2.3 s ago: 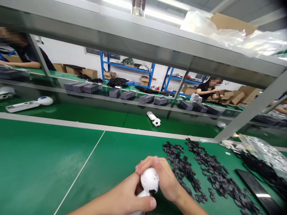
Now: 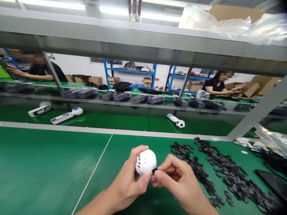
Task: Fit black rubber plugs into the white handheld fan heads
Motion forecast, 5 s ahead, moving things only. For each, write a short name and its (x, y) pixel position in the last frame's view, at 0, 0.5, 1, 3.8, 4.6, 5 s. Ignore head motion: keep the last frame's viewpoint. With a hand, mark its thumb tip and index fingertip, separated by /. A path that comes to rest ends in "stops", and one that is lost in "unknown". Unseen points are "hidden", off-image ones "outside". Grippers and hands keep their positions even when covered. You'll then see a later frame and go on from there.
white handheld fan: (145, 164) (147, 166) (147, 166) (141, 151) (145, 152) (145, 153)
left hand: (149, 173)/(147, 149) (153, 176)/(151, 153) (159, 186)/(153, 154) (148, 169)/(146, 148) (148, 168)/(150, 149) (151, 167)/(151, 152)
right hand: (154, 173)/(160, 178) (151, 176)/(161, 182) (152, 176)/(159, 184) (152, 165)/(152, 171) (150, 165)/(155, 172) (162, 155)/(160, 161)

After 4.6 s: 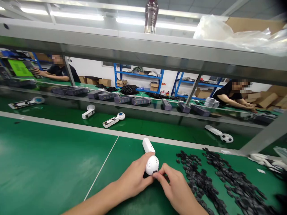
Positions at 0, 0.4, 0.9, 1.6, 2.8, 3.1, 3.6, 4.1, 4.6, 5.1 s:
white handheld fan: (150, 158) (152, 159) (148, 158) (149, 157) (155, 160) (154, 160) (151, 157) (152, 163) (155, 167) (155, 162)
black rubber plug: hidden hidden hidden hidden hidden hidden (167, 166) (156, 177) hidden hidden
left hand: (152, 175)/(155, 156) (156, 175)/(156, 158) (152, 170)/(150, 155) (153, 179)/(158, 166) (157, 176)/(156, 171) (156, 178)/(156, 161) (155, 175)/(147, 149) (154, 183)/(154, 171) (151, 187)/(157, 174) (157, 181)/(157, 169)
right hand: (155, 172)/(160, 180) (168, 163)/(166, 169) (180, 158)/(178, 160) (155, 175)/(159, 181) (176, 159)/(174, 159) (176, 156)/(175, 160) (169, 169)/(166, 166) (156, 177)/(158, 180) (154, 181)/(160, 184) (158, 171)/(160, 178)

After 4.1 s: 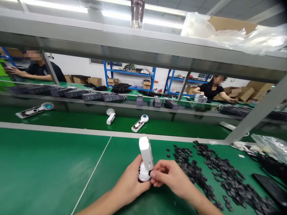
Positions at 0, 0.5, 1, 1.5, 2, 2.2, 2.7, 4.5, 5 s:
white handheld fan: (145, 160) (149, 164) (148, 159) (149, 123) (154, 121) (176, 124) stops
white handheld fan: (111, 116) (111, 116) (111, 116) (111, 116) (111, 116) (111, 116) (152, 146) hidden hidden
left hand: (149, 179)/(149, 167) (147, 183)/(152, 170) (152, 177)/(152, 165) (139, 129)/(137, 129) (137, 120)/(135, 118) (132, 120)/(130, 118) (143, 154)/(142, 142) unknown
right hand: (151, 173)/(152, 176) (149, 177)/(155, 179) (152, 167)/(155, 174) (172, 151)/(169, 152) (170, 152)/(169, 156) (170, 152)/(170, 157) (168, 151)/(164, 152) unknown

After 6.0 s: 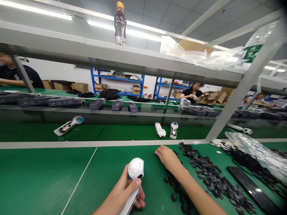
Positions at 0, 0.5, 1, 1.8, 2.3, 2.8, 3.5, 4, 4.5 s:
white handheld fan: (134, 182) (133, 178) (135, 179) (130, 181) (135, 172) (133, 165) (130, 165) stops
left hand: (140, 176)/(137, 166) (132, 191)/(136, 162) (132, 194)/(142, 164) (139, 183)/(135, 176) (140, 187)/(144, 166) (140, 183)/(138, 162) (136, 184)/(139, 162) (138, 176)/(136, 164) (138, 180)/(136, 165)
right hand: (156, 152)/(154, 155) (140, 183)/(143, 187) (139, 184)/(139, 163) (157, 155)/(149, 154) (163, 148)/(164, 152) (141, 177)/(143, 181) (137, 179)/(144, 183) (166, 149)/(165, 152) (160, 150)/(159, 153)

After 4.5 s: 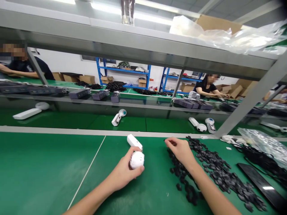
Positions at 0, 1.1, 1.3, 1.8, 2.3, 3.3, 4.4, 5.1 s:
white handheld fan: (136, 152) (130, 151) (135, 153) (135, 153) (137, 156) (131, 149) (142, 158) (129, 123)
black rubber plug: (166, 140) (151, 161) (145, 164) (145, 168) (143, 171) hidden hidden hidden
left hand: (144, 167)/(142, 154) (142, 164)/(140, 161) (140, 159)/(145, 157) (149, 178)/(147, 157) (148, 173)/(147, 163) (142, 165)/(139, 147) (142, 180)/(147, 165) (133, 129)/(131, 128)
right hand: (166, 142)/(164, 144) (152, 159)/(154, 168) (149, 162)/(152, 171) (145, 168)/(150, 175) (149, 162)/(149, 173) (157, 154)/(156, 154) (147, 170)/(145, 175) (173, 139)/(169, 144)

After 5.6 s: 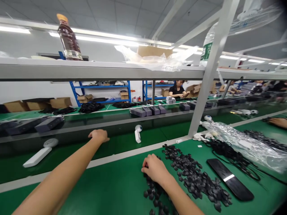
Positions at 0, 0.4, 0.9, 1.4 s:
white handheld fan: (97, 148) (101, 143) stops
white handheld fan: (138, 133) (139, 132) (120, 162) (114, 205)
black rubber plug: hidden hidden (131, 164) (117, 190)
right hand: (144, 169)/(144, 169) (144, 163)/(142, 161) (133, 166)/(130, 166) (117, 190)/(121, 194)

